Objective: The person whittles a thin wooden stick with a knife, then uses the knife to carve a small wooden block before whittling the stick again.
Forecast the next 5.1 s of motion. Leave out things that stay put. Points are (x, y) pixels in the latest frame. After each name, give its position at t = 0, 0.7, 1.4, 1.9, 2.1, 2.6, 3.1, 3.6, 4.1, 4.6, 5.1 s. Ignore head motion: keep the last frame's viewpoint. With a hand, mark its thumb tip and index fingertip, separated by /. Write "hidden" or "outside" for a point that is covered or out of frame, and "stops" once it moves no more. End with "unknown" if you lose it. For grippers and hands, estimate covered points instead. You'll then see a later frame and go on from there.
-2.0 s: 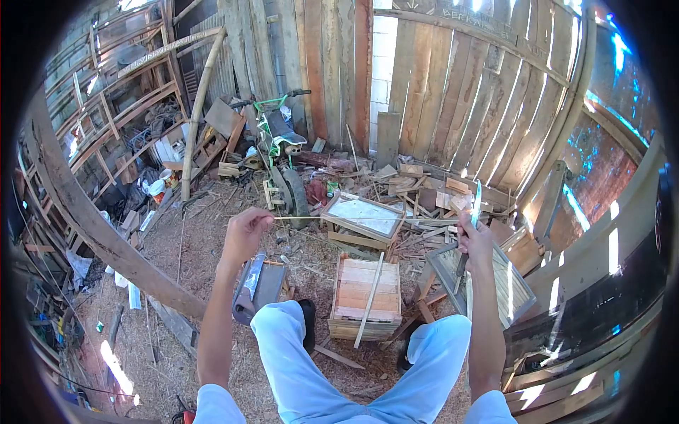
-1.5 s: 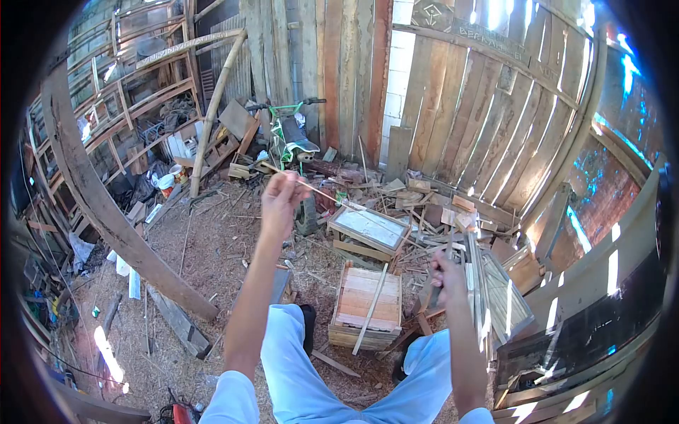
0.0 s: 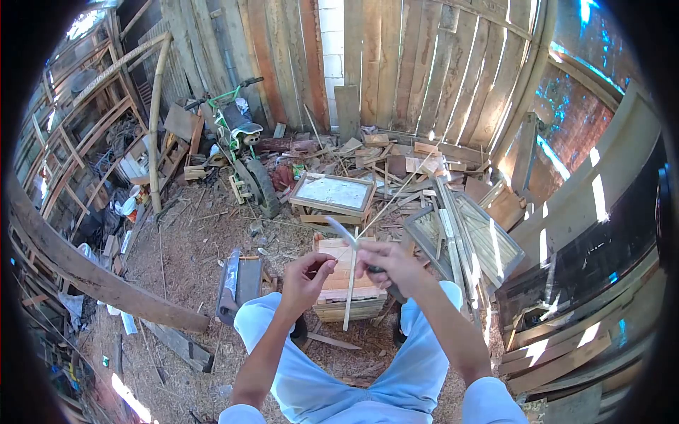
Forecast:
knife with dark handle: (363, 254) (378, 261) (446, 203) (379, 236) (369, 242) (374, 244) (409, 224) (369, 219) (359, 249) (409, 215) (374, 249)
thin wooden stick: (387, 204) (388, 228) (382, 240) (316, 170) (309, 168) (329, 188) (348, 207) (378, 192) (397, 183) (398, 215) (393, 212)
left hand: (332, 262)/(333, 260) (339, 280)/(341, 277) (315, 290)/(316, 288) (334, 232)/(337, 230) (342, 227)/(345, 228) (306, 212)/(317, 199) (301, 226)/(305, 214) (338, 249)/(343, 247) (339, 267)/(345, 268) (329, 286)/(332, 283) (337, 274)/(338, 272)
right hand: (364, 249)/(354, 249) (378, 256)/(366, 256) (448, 198)/(436, 192) (368, 237)/(367, 229) (353, 251)/(356, 251) (369, 255)/(369, 257) (410, 225)/(403, 220) (377, 221)/(362, 205) (369, 255)/(347, 245) (412, 220)/(390, 210) (382, 250)/(362, 245)

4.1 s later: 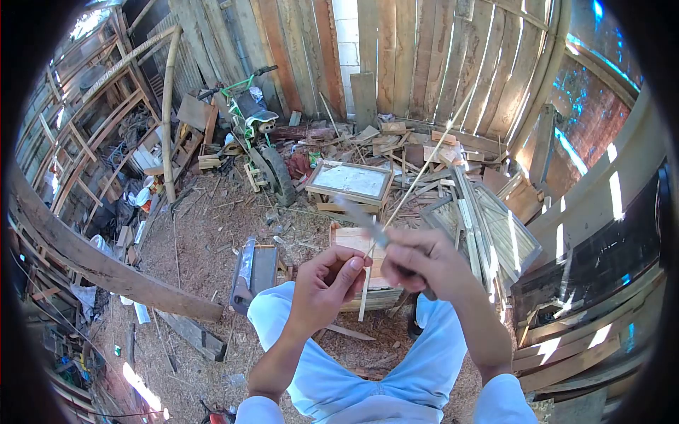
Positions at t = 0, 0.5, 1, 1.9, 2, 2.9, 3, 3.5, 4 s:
knife with dark handle: (382, 240) (434, 204) (397, 239) (405, 208) (375, 224) (400, 220) (376, 244) (410, 227) (471, 183)
thin wooden stick: (422, 171) (423, 204) (416, 201) (379, 171) (393, 169) (395, 201) (401, 197) (405, 215) (392, 226)
left hand: (359, 258)/(365, 259) (348, 278)/(351, 275) (357, 265)/(358, 262) (330, 236)/(334, 239) (344, 231)/(349, 230) (340, 261)/(343, 258) (345, 259)/(350, 257) (343, 270)/(348, 270) (313, 262)/(319, 264)
right hand: (392, 247)/(369, 235) (438, 210)/(414, 199) (405, 241)/(385, 235) (408, 213)/(394, 198) (380, 226)/(366, 210) (406, 217)/(390, 211) (380, 248)/(365, 244) (415, 231)/(396, 219) (475, 180)/(460, 165)

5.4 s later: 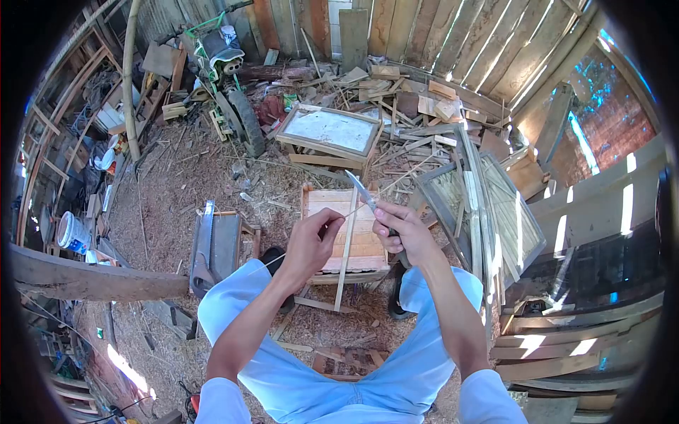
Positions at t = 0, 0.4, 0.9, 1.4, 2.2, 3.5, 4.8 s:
knife with dark handle: (377, 210) (410, 192) (434, 188) (365, 220) (452, 186) (434, 188) (429, 194)
thin wooden stick: (350, 214) (352, 212) (340, 215) (349, 215) (324, 208) (333, 218) (324, 210)
left hand: (341, 220)/(339, 218) (330, 222)/(330, 222) (324, 222)/(323, 220) (345, 220)/(343, 216) (316, 215)/(314, 211) (329, 221)/(329, 217) (322, 213)/(322, 208)
right hand: (380, 208)/(366, 199) (415, 190)/(408, 189) (436, 180)/(426, 171) (366, 218)/(354, 216) (456, 176)/(445, 164) (436, 179)/(425, 166) (431, 181)/(420, 169)

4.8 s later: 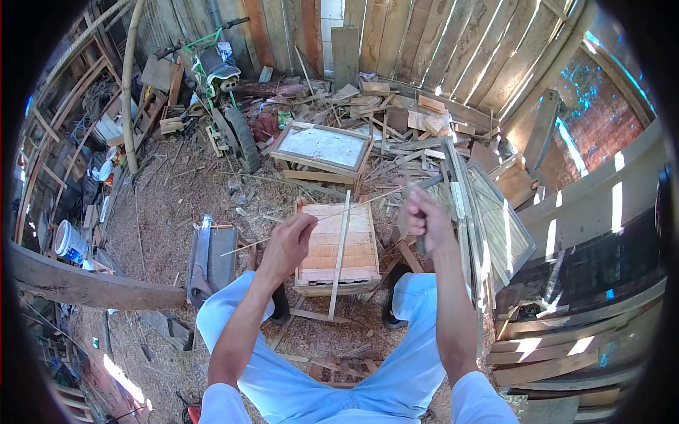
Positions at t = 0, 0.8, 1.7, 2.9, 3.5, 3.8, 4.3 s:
knife with dark handle: (414, 204) (391, 212) (362, 227) (400, 212) (351, 232) (372, 219) (397, 203)
thin wooden stick: (316, 220) (324, 211) (297, 192) (330, 220) (369, 205) (374, 202) (369, 206)
left hand: (314, 224)/(314, 219) (319, 215)/(316, 213) (306, 195)/(308, 196) (311, 230)/(312, 224) (335, 230)/(336, 232) (332, 232)/(334, 234) (325, 235)/(325, 236)
right hand: (415, 192)/(405, 181) (393, 203)/(384, 195) (356, 234)/(359, 237) (392, 198)/(395, 191) (354, 230)/(343, 222) (373, 217)/(361, 212) (400, 199)/(388, 191)

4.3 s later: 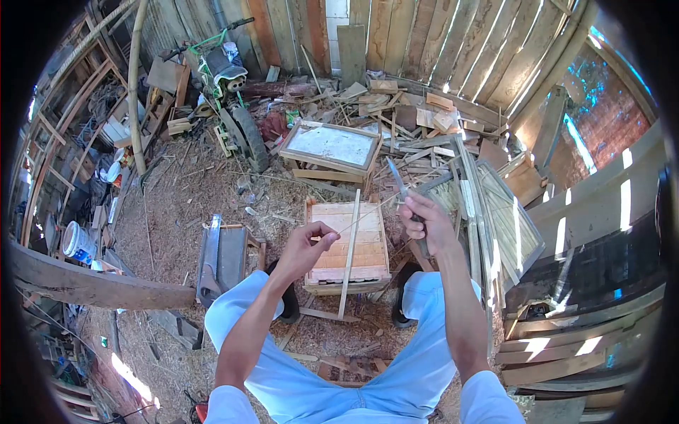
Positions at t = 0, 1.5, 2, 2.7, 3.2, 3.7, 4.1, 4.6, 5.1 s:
knife with dark handle: (407, 201) (443, 192) (358, 230) (405, 200) (437, 191) (386, 210) (440, 191) (368, 219) (370, 228)
thin wooden stick: (380, 205) (366, 209) (386, 196) (377, 205) (361, 186) (384, 198) (371, 210) (304, 164) (279, 188)
left hand: (336, 234)/(336, 235) (304, 230)/(303, 234) (340, 224)/(341, 225) (325, 228)/(324, 229) (308, 222)/(308, 223) (339, 226)/(337, 232) (313, 232)/(314, 241) (324, 199)/(328, 200) (271, 181)/(272, 179)
right hand: (411, 198)/(398, 190) (445, 183)/(437, 171) (360, 230)/(347, 216) (410, 198)/(398, 189) (437, 188)/(430, 175) (387, 209)/(376, 199) (443, 185)/(434, 173) (360, 222)/(360, 228) (363, 241)/(364, 243)

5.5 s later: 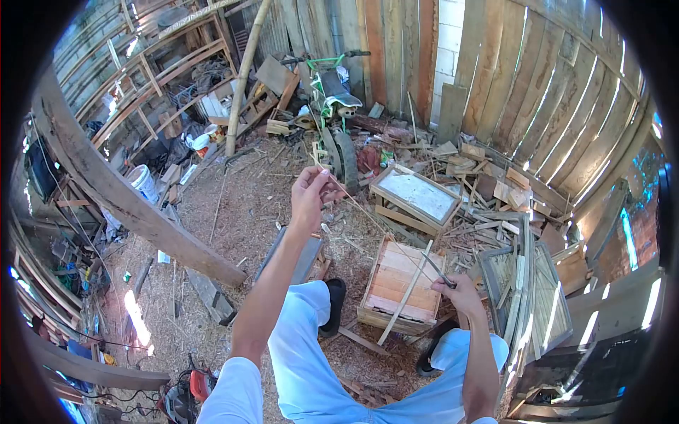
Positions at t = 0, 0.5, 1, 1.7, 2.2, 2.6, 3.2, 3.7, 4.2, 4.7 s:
knife with dark handle: (443, 278) (445, 282) (444, 286) (481, 272) (517, 258) (457, 334) (441, 340) (476, 303) (427, 335) (491, 298)
thin wooden stick: (371, 219) (380, 219) (391, 204) (390, 239) (467, 218) (486, 301) (490, 300) (464, 300) (473, 299) (462, 305)
left hand: (326, 169)/(327, 168) (338, 172)/(337, 167) (421, 261)/(422, 257) (376, 239)/(377, 227) (417, 271)/(421, 267) (416, 351)/(431, 344) (421, 340)/(429, 340) (389, 341)/(396, 342) (398, 335)/(404, 339) (381, 342)/(385, 344)
right hand: (435, 284)/(437, 283) (436, 289)/(439, 287) (432, 292)/(431, 295) (470, 281)/(470, 282) (518, 258)/(518, 236) (460, 344)/(451, 313) (449, 347)/(429, 335) (482, 308)/(468, 290) (433, 338)/(414, 328) (495, 299)/(482, 281)

